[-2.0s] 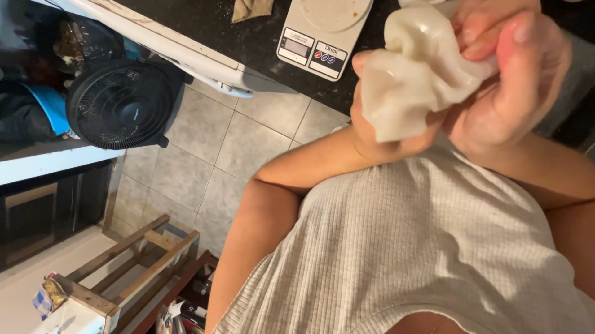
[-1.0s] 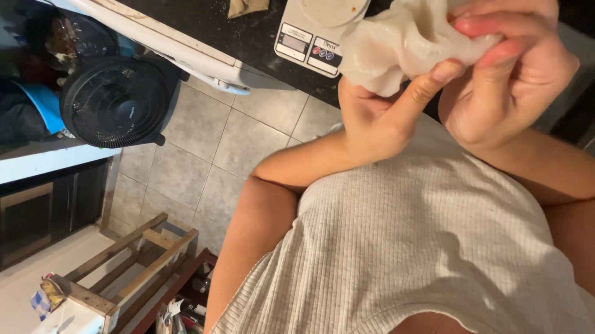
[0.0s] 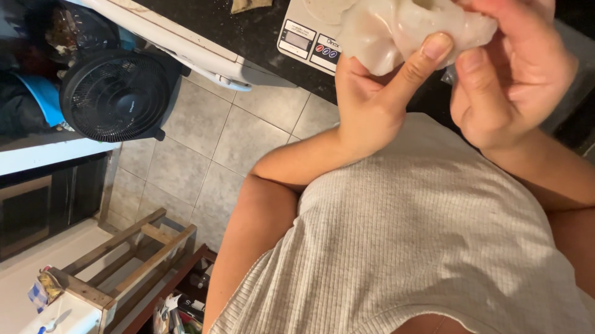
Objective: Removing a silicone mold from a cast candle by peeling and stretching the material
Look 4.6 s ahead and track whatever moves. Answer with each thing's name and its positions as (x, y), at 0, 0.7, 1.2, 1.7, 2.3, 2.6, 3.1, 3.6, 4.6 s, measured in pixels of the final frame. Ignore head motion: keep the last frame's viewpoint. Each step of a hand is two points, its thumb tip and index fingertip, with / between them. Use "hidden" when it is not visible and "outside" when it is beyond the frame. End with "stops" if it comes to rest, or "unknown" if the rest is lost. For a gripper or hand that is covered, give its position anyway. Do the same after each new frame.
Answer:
translucent white silicone mold: (415, 30) (414, 34) (428, 23) (430, 27) (420, 39) (420, 41) (420, 44) (432, 46) (433, 56)
left hand: (443, 49)/(438, 23) (441, 51)/(442, 23) (419, 19)/(426, 9) (433, 38)/(440, 22) (440, 61)/(437, 19) (440, 66)/(440, 22) (466, 95)/(457, 45) (473, 102)/(466, 62) (450, 103)/(445, 89)
right hand: (470, 54)/outside (482, 40)/(472, 13) (497, 24)/outside (462, 49)/(466, 45) (459, 79)/(488, 54) (452, 84)/(502, 67) (478, 71)/(529, 70) (470, 77)/(521, 83) (451, 107)/(479, 111)

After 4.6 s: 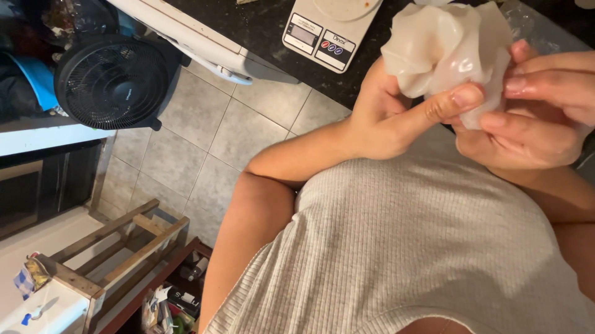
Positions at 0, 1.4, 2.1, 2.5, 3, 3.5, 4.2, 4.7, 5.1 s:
translucent white silicone mold: (450, 52) (447, 55) (447, 52) (438, 51) (427, 42) (435, 39) (440, 64) (437, 52) (478, 46)
left hand: (468, 100)/(463, 86) (469, 90)/(470, 66) (475, 98)/(471, 77) (469, 89)/(456, 73) (461, 67)/(449, 44) (458, 49)/(460, 43) (419, 38)/(442, 32) (430, 24)/(439, 9) (455, 100)/(435, 80)
right hand: (462, 107)/(491, 112) (470, 126)/(520, 133) (478, 115)/(531, 130) (472, 103)/(563, 95) (491, 60)/(496, 57) (458, 78)/(487, 64) (527, 35)/(518, 23) (492, 76)/(518, 22) (522, 65)/(555, 0)

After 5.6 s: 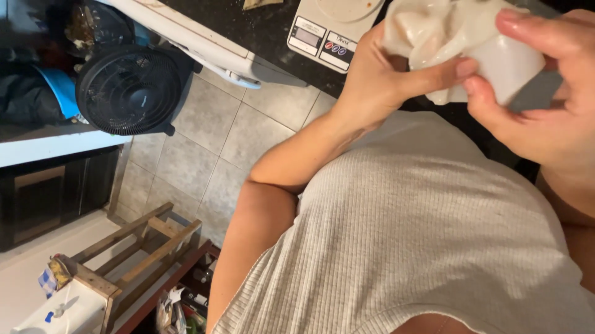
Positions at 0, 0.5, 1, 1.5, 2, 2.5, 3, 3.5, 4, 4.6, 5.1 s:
translucent white silicone mold: (465, 45) (466, 35) (449, 5) outside outside outside outside outside outside outside (465, 9)
left hand: (471, 71)/(457, 45) (463, 51)/(457, 38) outside/(444, 7) outside (479, 1)/outside outside (476, 6)/outside (464, 11)/(477, 12) (461, 3)/outside outside (478, 39)/(463, 6)
right hand: (473, 73)/(509, 17) (498, 50)/(538, 1) outside (462, 5)/outside (457, 34)/outside (468, 41)/(505, 6) (494, 45)/(505, 35) (486, 38)/(494, 33) (490, 52)/(507, 34) (449, 59)/outside (502, 0)/outside

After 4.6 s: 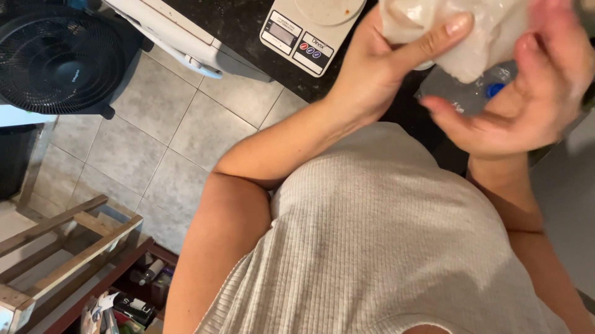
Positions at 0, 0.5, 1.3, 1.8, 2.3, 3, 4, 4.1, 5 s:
translucent white silicone mold: (460, 28) (473, 44) (467, 29) (481, 34) (478, 36) (479, 39) (482, 40) (481, 38) (483, 52)
left hand: (463, 31)/(470, 18) (484, 77)/(475, 43) (485, 55)/(482, 34) (479, 78)/(494, 50) (482, 76)/(493, 47) (486, 73)/(499, 46) (480, 81)/(491, 53) (481, 78)/(493, 53) (480, 78)/(475, 53)
right hand: (446, 89)/(534, 30) (504, 42)/(505, 35) (460, 72)/(524, 49) (485, 91)/(503, 68) (485, 80)/(497, 66) (495, 84)/(508, 55) (488, 82)/(492, 65) (491, 84)/(497, 73) (447, 100)/(495, 84)

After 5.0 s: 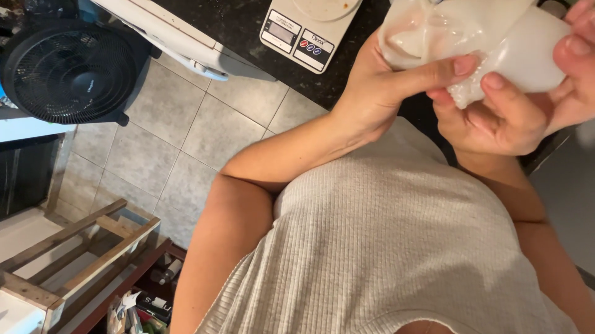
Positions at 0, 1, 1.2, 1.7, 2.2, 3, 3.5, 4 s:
translucent white silicone mold: (474, 42) (470, 23) (468, 24) (464, 23) (452, 28) (462, 39) (465, 44) (470, 46)
left hand: (470, 70)/(463, 45) (470, 57)/(468, 23) (468, 50)/(465, 38) (468, 41)/(469, 18) (471, 65)/(456, 11) (479, 81)/(476, 30) (479, 98)/(471, 34) (479, 96)/(476, 35)
right hand: (443, 92)/(491, 74) (479, 78)/(488, 48) (475, 73)/(483, 55) (481, 55)/(498, 25) (455, 69)/outside (514, 82)/(518, 9) (509, 96)/(535, 18) (523, 106)/(545, 19)

